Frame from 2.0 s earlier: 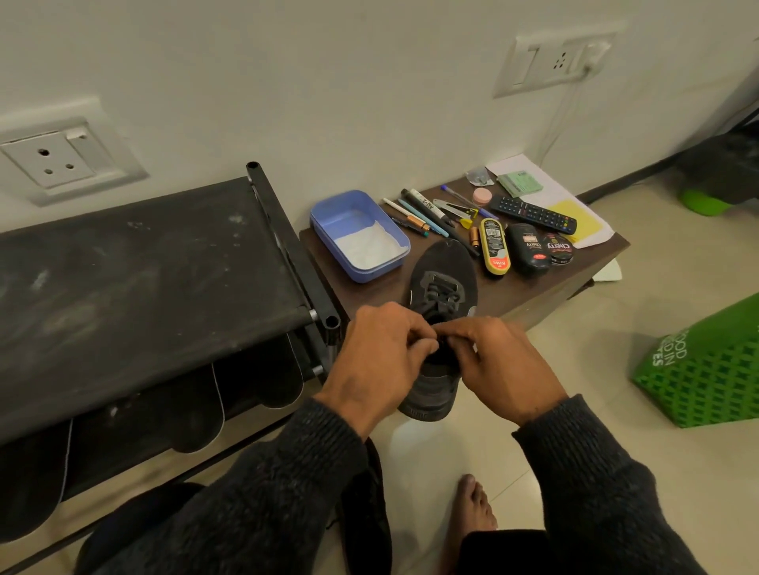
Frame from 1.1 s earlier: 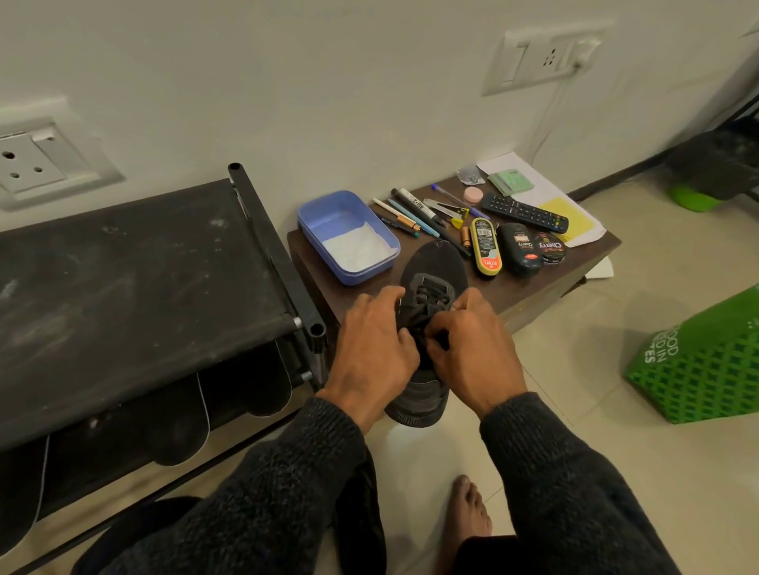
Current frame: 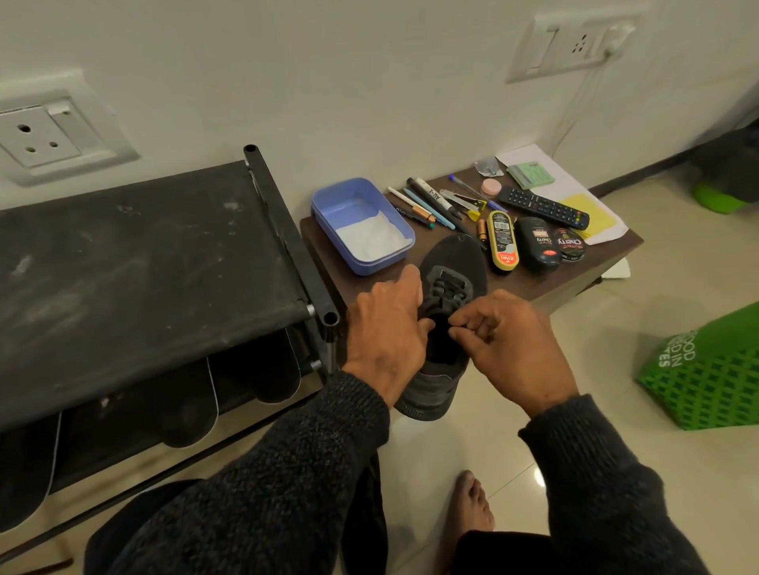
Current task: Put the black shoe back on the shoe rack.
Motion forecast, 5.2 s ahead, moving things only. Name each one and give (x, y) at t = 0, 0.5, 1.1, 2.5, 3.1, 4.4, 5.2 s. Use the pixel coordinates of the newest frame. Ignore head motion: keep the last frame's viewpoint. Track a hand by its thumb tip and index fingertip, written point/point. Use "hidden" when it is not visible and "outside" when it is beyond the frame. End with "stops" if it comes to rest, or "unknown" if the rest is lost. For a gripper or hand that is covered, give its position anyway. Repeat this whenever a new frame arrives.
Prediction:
black shoe: (441, 326) (440, 327) (442, 326) (446, 325) (446, 325) (433, 452) (419, 560)
left hand: (438, 320)/(421, 299) (413, 326)/(405, 278) (415, 327)/(417, 301) (424, 337)/(427, 308) (436, 338)/(417, 312) (436, 512)/(402, 520) (412, 565)/outside
right hand: (456, 332)/(451, 320) (442, 328)/(465, 286) (441, 349)/(463, 336) (446, 312)/(470, 277) (461, 329)/(481, 311) (441, 468)/(446, 414) outside

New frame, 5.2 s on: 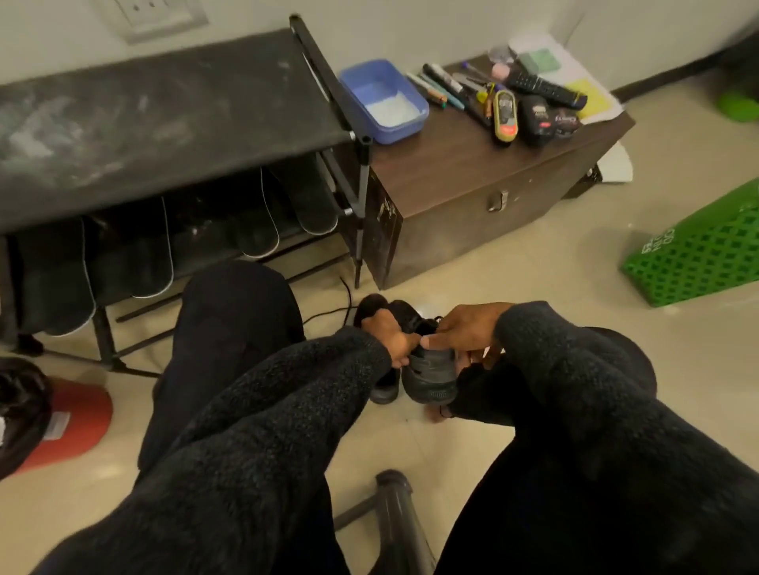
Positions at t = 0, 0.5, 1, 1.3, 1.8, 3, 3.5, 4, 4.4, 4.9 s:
black shoe: (425, 353) (425, 332) (419, 345) stops
black shoe: (378, 356) (378, 356) (376, 332) (386, 362) (445, 309) (455, 178) (458, 172) (456, 165) (457, 167) (457, 171)
left hand: (419, 336)/(403, 343) (415, 379)/(396, 370) (402, 405)/(391, 374) (402, 351)/(398, 324) (488, 283)/(452, 290) (462, 172)/(451, 152) (465, 161)/(454, 142) (455, 131)/(455, 135) (456, 148)/(462, 146) (457, 140)/(456, 146)
right hand: (422, 344)/(442, 355) (423, 355)/(437, 348) (391, 359)/(401, 367) (395, 330)/(410, 337) (466, 267)/(466, 260) (478, 148)/(480, 130) (525, 200)/(535, 210) (474, 149)/(465, 140) (483, 160)/(476, 156) (471, 156)/(465, 156)

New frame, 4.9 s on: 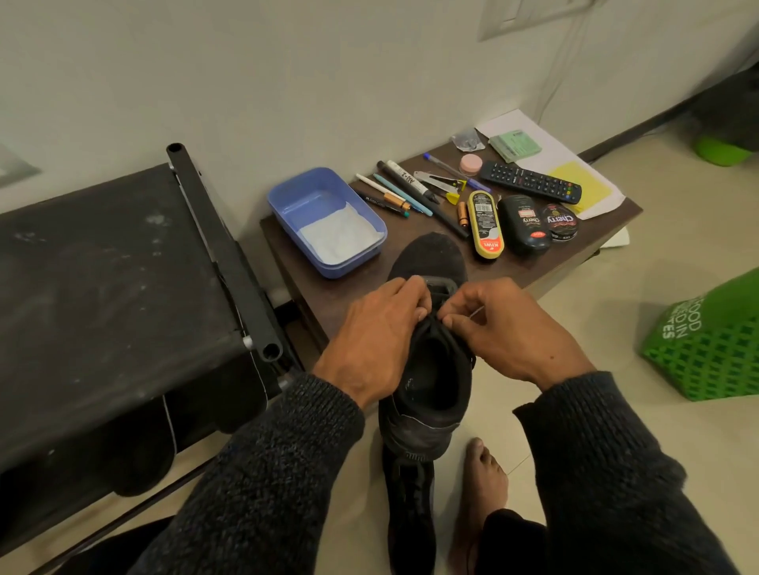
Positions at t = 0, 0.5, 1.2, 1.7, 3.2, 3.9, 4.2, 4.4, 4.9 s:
left hand: (423, 304)/(423, 314) (420, 300)/(423, 307) (427, 308)/(436, 304) (418, 294)/(426, 296) (416, 334)/(394, 337) (421, 293)/(427, 296) (398, 284)/(412, 287) (388, 292)/(403, 291) (368, 245)/(398, 253)
right hand: (447, 314)/(438, 318) (459, 302)/(451, 309) (459, 309)/(453, 313) (455, 299)/(450, 296) (437, 319)/(430, 308) (443, 319)/(455, 312) (480, 302)/(487, 291) (487, 312)/(497, 302) (580, 243)/(598, 230)

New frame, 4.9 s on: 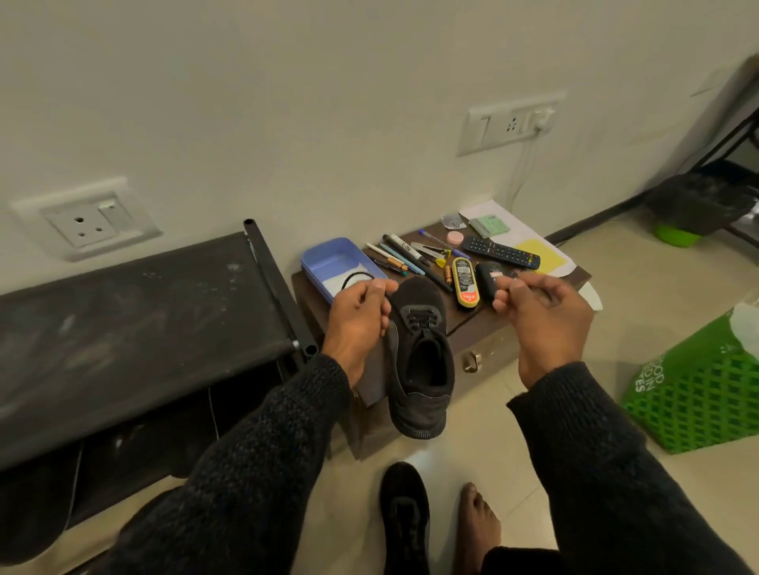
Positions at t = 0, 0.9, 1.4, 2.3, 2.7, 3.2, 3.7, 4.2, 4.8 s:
black shoe: (420, 354) (416, 395) (418, 390) (413, 368) (418, 370) (415, 367) (416, 364) stops
left hand: (378, 284)/(398, 290) outside (455, 197)/(448, 186) (398, 227)/(394, 235) (422, 351)/(428, 357) (410, 343)/(429, 340) (422, 346)/(412, 343) (410, 360)/(412, 350) (416, 358)/(410, 351)
right hand: (513, 285)/(523, 277) (508, 36)/(487, 62) (465, 70)/(453, 88) (421, 270)/(399, 274) (408, 315)/(418, 321) (418, 358)/(418, 358) (431, 357)/(437, 357) (421, 355)/(424, 352) (424, 360)/(438, 329)

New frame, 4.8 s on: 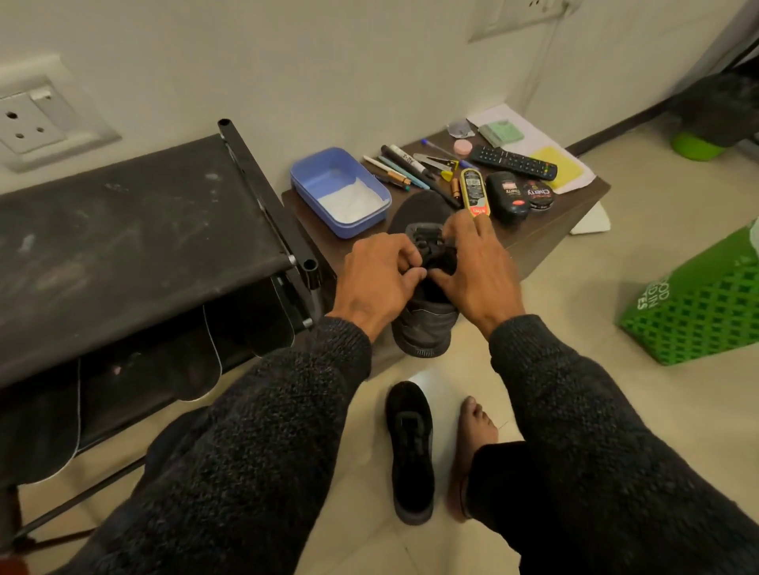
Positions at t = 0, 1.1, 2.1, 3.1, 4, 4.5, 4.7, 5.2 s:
black shoe: (425, 275) (427, 271) (424, 269) (423, 271) (426, 270) (467, 410) (452, 514) (363, 509)
left hand: (424, 273)/(418, 266) (429, 269)/(415, 243) (422, 279)/(404, 254) (429, 263)/(417, 244) (429, 270)/(412, 227) (470, 403)/(465, 345) (472, 505)/(456, 451) (377, 530)/(368, 484)
right hand: (432, 276)/(449, 241) (425, 290)/(431, 228) (429, 277)/(461, 245) (428, 259)/(436, 226) (435, 322)/(438, 312) (497, 408)/(494, 394) (483, 517)/(480, 480) (401, 460)/(402, 441)

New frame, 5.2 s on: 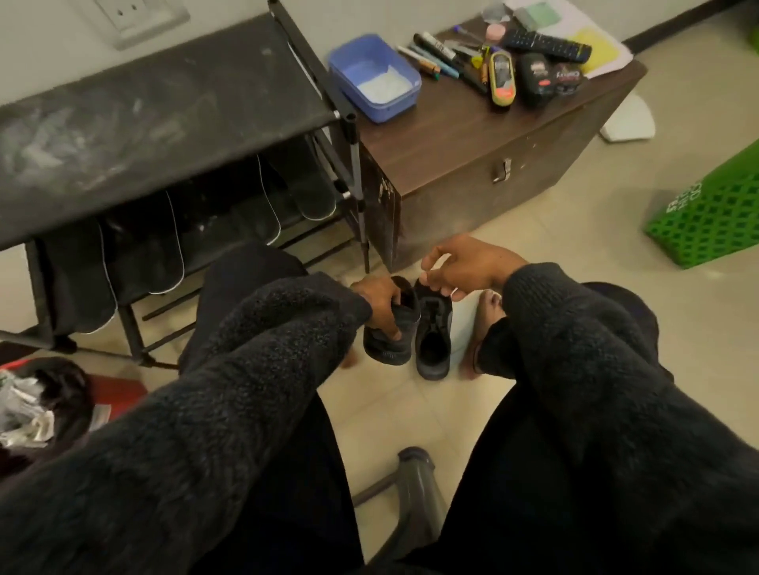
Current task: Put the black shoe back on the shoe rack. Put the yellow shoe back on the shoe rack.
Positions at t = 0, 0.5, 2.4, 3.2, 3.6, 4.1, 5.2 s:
yellow and grey shoe: hidden hidden outside outside outside (299, 243) (443, 136)
left hand: (401, 333)/(396, 309) (394, 338)/(392, 333) (255, 569)/outside outside outside (276, 169)/(222, 195) (447, 110)/(439, 100)
right hand: (421, 278)/(423, 270) (405, 283)/(408, 266) outside (25, 557)/(42, 544) outside (309, 190)/(335, 178) (457, 114)/(471, 104)

